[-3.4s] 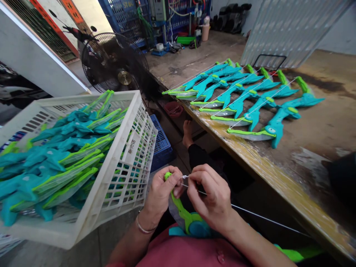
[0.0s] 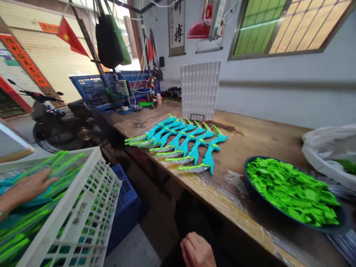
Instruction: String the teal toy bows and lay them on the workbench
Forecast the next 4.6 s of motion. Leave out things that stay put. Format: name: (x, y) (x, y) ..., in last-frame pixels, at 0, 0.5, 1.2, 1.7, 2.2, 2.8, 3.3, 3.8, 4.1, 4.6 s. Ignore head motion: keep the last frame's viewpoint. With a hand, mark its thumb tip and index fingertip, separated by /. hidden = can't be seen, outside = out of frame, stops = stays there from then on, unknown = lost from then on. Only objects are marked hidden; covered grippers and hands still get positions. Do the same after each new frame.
teal and green toy bow: hidden hidden (189, 206) (188, 219) (189, 232) (186, 234) (189, 236) stops
small green plastic cap: hidden hidden hidden hidden hidden hidden (239, 197) (187, 233) (189, 233) (186, 242)
right hand: (185, 241)/(183, 249) (191, 243)/(190, 251) (205, 266)/(202, 236) outside/(206, 245) (254, 179)/(257, 184) (262, 182)/(267, 188) (237, 196)/(239, 191) (191, 240)/(187, 236) (195, 239)/(192, 237) (193, 241)/(186, 244)

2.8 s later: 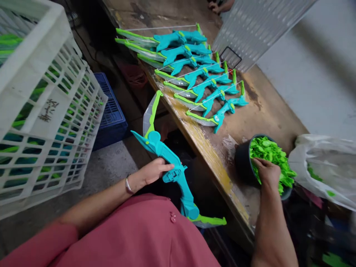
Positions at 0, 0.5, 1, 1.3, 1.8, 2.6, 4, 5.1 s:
small green plastic cap: hidden (239, 162) (178, 171) (180, 172) (174, 177) (177, 175) (177, 181) (176, 181)
left hand: (177, 167)/(180, 164) (179, 177)/(180, 170) (177, 180)/(178, 170) (176, 180)/(177, 171) (173, 179)/(177, 170) (177, 180)/(177, 170) (179, 187)/(179, 175) (177, 185)/(175, 177)
right hand: (255, 155)/(253, 160) (240, 162)/(241, 157) (180, 176)/(178, 173) (184, 177)/(182, 175) (181, 178)/(175, 178) (179, 179)/(176, 175) (181, 187)/(177, 185) (178, 185)/(175, 182)

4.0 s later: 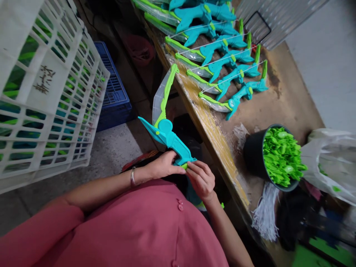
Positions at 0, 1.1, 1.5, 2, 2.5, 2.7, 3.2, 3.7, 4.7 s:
teal and green toy bow: (185, 159) (184, 160) (186, 163) (185, 164) (185, 170) (188, 170) (184, 167) (187, 162) (184, 160)
small green plastic cap: hidden hidden hidden hidden hidden hidden hidden (211, 158) (188, 160)
left hand: (186, 172)/(187, 161) (184, 170)/(182, 162) (183, 172)/(183, 161) (182, 172)/(183, 163) (183, 167)/(192, 157) (186, 166)/(189, 160) (186, 160)/(184, 156) (186, 164)/(187, 151) (186, 163)/(187, 153)
right hand: (188, 172)/(185, 170) (185, 170)/(183, 167) (184, 166)/(186, 154) (181, 168)/(184, 160) (275, 155)/(271, 153) (270, 157)/(269, 155) (272, 154)/(268, 161) (218, 161)/(214, 157) (187, 164)/(185, 159)

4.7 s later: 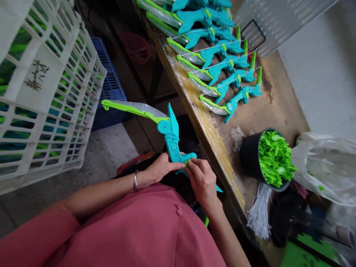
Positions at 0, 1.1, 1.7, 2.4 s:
teal and green toy bow: (185, 162) (186, 165) (174, 155) (133, 74)
small green plastic cap: (188, 162) (188, 167) (179, 154) (129, 86)
left hand: (187, 165)/(187, 155) (188, 168)/(184, 166) (176, 141)/(175, 142) (152, 30)/(192, 38)
right hand: (187, 167)/(185, 161) (187, 164)/(191, 161) (256, 191)/(254, 192) (271, 203)/(267, 202)

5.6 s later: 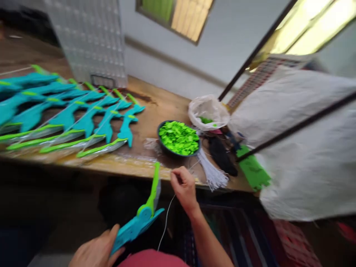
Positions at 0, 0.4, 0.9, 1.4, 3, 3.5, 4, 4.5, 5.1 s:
teal and green toy bow: (106, 248) (98, 263) outside outside (112, 255) hidden hidden hidden outside
white bow string: (168, 211) (158, 206) (157, 205) (157, 203) (155, 234) hidden hidden outside outside
left hand: (118, 247)/(123, 232) (112, 250)/(115, 245) (113, 249)/(114, 246) (111, 252)/(112, 247) outside unknown
right hand: (171, 174)/(168, 177) (162, 168)/(161, 172) (159, 168)/(158, 171) (158, 167)/(157, 171) (147, 180)/(147, 178) unknown

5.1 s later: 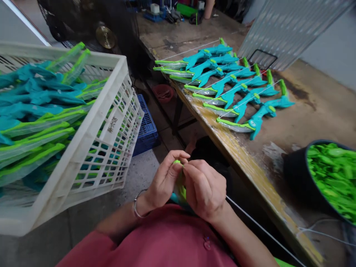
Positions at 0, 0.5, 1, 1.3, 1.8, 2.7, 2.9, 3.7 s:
teal and green toy bow: (186, 204) (211, 229) (209, 221) (208, 218) (211, 217) (205, 213) (205, 212) (203, 209)
white bow string: (250, 218) (248, 224) (245, 221) (240, 217) (245, 218) (231, 207) (231, 205) (194, 173)
left hand: (179, 161)/(189, 156) (184, 160)/(184, 166) (183, 160)/(185, 168) (184, 154)/(183, 165) (188, 156)/(186, 162) (186, 152)/(183, 163) (186, 152)/(183, 163) (192, 157)/(186, 167)
right hand: (189, 175)/(182, 172) (203, 168)/(197, 168) (183, 161)/(189, 167) (188, 161)/(186, 163) (190, 158)/(191, 160) (193, 157)/(190, 160) (195, 158)/(190, 160) (202, 180)/(198, 187)

